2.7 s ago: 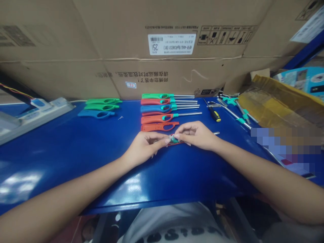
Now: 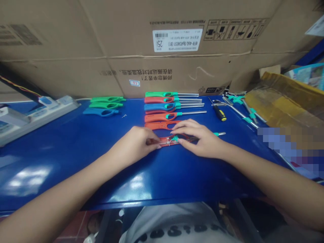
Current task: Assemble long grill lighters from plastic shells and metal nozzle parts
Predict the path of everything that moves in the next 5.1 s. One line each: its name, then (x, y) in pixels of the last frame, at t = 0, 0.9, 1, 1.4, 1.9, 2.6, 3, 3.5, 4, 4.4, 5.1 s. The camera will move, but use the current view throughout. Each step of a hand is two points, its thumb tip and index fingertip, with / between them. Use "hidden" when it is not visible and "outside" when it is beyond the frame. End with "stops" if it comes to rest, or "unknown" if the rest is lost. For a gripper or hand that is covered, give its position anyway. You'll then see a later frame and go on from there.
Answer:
left hand: (160, 146)/(162, 145) (163, 146)/(166, 145) (162, 146)/(166, 145) (162, 146)/(164, 147) (160, 146)/(161, 146) (162, 143)/(164, 142) (168, 147)/(179, 145) stops
right hand: (180, 140)/(171, 135) (179, 145)/(168, 140) (179, 145)/(168, 141) (178, 145)/(168, 143) (181, 150)/(168, 145) (183, 143)/(176, 141) (183, 142)/(176, 140) (185, 140)/(177, 138) (186, 141)/(184, 142) (188, 141)/(186, 145) (194, 136)/(193, 139)

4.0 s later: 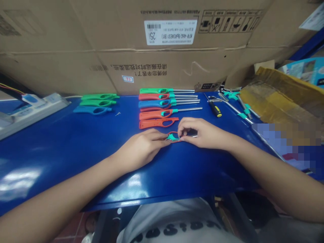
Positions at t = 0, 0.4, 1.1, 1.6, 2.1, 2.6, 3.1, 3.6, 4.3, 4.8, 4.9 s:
orange plastic shell cover: (158, 123) (158, 123) (158, 123) (158, 123) (169, 125) (170, 116) (172, 129) (169, 134) (165, 136) stops
left hand: (164, 146)/(175, 142) (164, 146)/(175, 142) (164, 145)/(173, 143) (163, 143)/(172, 141) (165, 144)/(173, 142) (161, 137)/(170, 130) (157, 135)/(165, 128) (159, 142)/(165, 136) (154, 144)/(160, 137) stops
right hand: (181, 138)/(180, 139) (184, 138)/(182, 142) (190, 133)/(189, 136) (182, 133)/(181, 131) (183, 129)/(183, 128) (184, 117)/(188, 117) (179, 132)/(174, 122) (178, 137)/(173, 130) stops

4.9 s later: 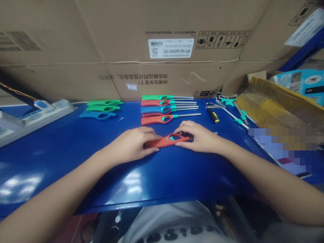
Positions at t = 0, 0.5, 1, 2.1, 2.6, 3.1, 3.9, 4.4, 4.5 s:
orange lighter body with metal nozzle: (173, 140) (174, 141) (174, 141) (171, 141) (174, 138) (178, 133) (176, 138) (173, 144) (173, 145)
orange plastic shell cover: (167, 141) (167, 141) (168, 141) (168, 141) (168, 138) (170, 133) (169, 138) (168, 145) (168, 145)
left hand: (157, 149)/(162, 141) (157, 148)/(162, 141) (158, 148)/(162, 143) (154, 149)/(160, 143) (161, 142)/(162, 141) (160, 138)/(162, 135) (167, 146)/(164, 136) (167, 152)/(163, 150) (166, 153)/(163, 150)
right hand: (177, 144)/(174, 137) (176, 145)/(169, 136) (175, 145)/(170, 137) (176, 144)/(172, 138) (176, 139)/(179, 138) (181, 135)/(183, 133) (180, 131)/(185, 138) (175, 146)/(174, 146) (175, 148)/(173, 146)

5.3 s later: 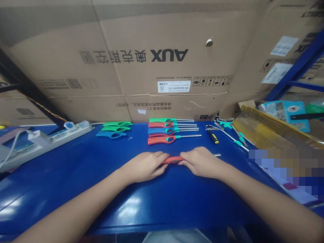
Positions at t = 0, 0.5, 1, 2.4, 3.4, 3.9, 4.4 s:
orange lighter body with metal nozzle: (177, 160) (164, 150) (169, 156) (178, 153) (179, 158) (178, 158) (176, 159)
orange plastic shell cover: (172, 160) (160, 150) (166, 156) (172, 154) (172, 158) (170, 158) (169, 159)
teal nozzle collar: (199, 149) (191, 145) (181, 155) (191, 150) (190, 154) (189, 154) (186, 155)
black and yellow screwdriver: (213, 136) (213, 136) (213, 136) (213, 136) (213, 136) (213, 133) (187, 98)
left hand: (168, 166)/(168, 162) (158, 155)/(157, 154) (164, 160)/(164, 156) (163, 161)/(165, 152) (163, 162)/(164, 159) (158, 163)/(160, 157) (161, 163)/(161, 160)
right hand: (179, 162)/(185, 162) (188, 150)/(187, 144) (180, 156)/(179, 156) (190, 152)/(190, 151) (190, 154)/(192, 154) (211, 135)/(212, 125) (187, 97)/(187, 96)

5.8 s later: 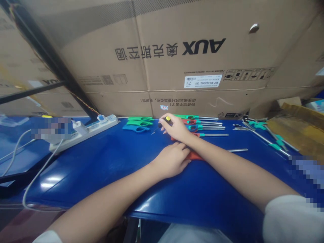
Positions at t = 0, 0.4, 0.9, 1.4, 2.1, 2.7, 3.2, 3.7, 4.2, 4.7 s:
orange lighter body with metal nozzle: (197, 157) (197, 157) (198, 158) (197, 159) (197, 159) (205, 158) (217, 161) (222, 160) stops
orange plastic shell cover: (193, 156) (194, 156) (194, 156) (193, 157) (194, 157) (198, 157) (208, 162) (213, 160) stops
black and yellow screwdriver: (163, 122) (163, 122) (165, 120) (164, 122) (165, 123) (177, 116) (222, 130) (227, 132) (225, 134) (225, 134)
small silver screw: (153, 133) (153, 133) (153, 133) (153, 133) (152, 131) (157, 128) (192, 143) (192, 149) (191, 151) (191, 154)
left hand: (189, 160)/(191, 155) (190, 160)/(191, 155) (189, 160)/(192, 154) (191, 163)/(192, 155) (191, 163)/(193, 154) (193, 163)/(193, 156) (203, 171)/(202, 158) (202, 155)/(200, 144) (200, 154)/(199, 153) (201, 156)/(199, 154)
right hand: (159, 120)/(160, 122) (158, 119)/(160, 122) (161, 117)/(162, 119) (160, 122)/(160, 125) (162, 120)/(163, 123) (180, 106)/(179, 112) (226, 120)/(226, 123) (227, 123)/(228, 128) stops

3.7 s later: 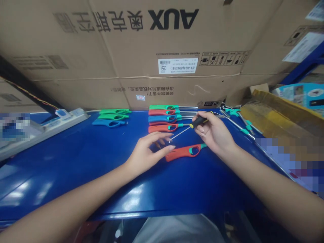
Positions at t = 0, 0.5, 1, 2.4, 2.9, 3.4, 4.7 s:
orange lighter body with metal nozzle: (192, 151) (192, 151) (192, 151) (186, 151) (197, 148) (185, 151) (183, 154)
orange plastic shell cover: (184, 152) (184, 152) (184, 152) (181, 152) (183, 155) (179, 153) (178, 156)
black and yellow screwdriver: (197, 122) (194, 124) (195, 125) (200, 146) (189, 138) (188, 133) (185, 138)
small silver screw: (170, 141) (169, 143) (168, 146) (177, 162) hidden hidden hidden
left hand: (174, 148)/(173, 136) (171, 147)/(172, 146) (172, 149)/(172, 147) (180, 167)/(179, 165) (182, 176)/(181, 163) (170, 163)/(175, 151) (173, 165)/(176, 153)
right hand: (198, 112)/(200, 118) (196, 114)/(198, 116) (196, 114)/(199, 115) (186, 150)/(197, 139) (182, 151)/(188, 121) (180, 144)/(190, 119) (178, 149)/(185, 124)

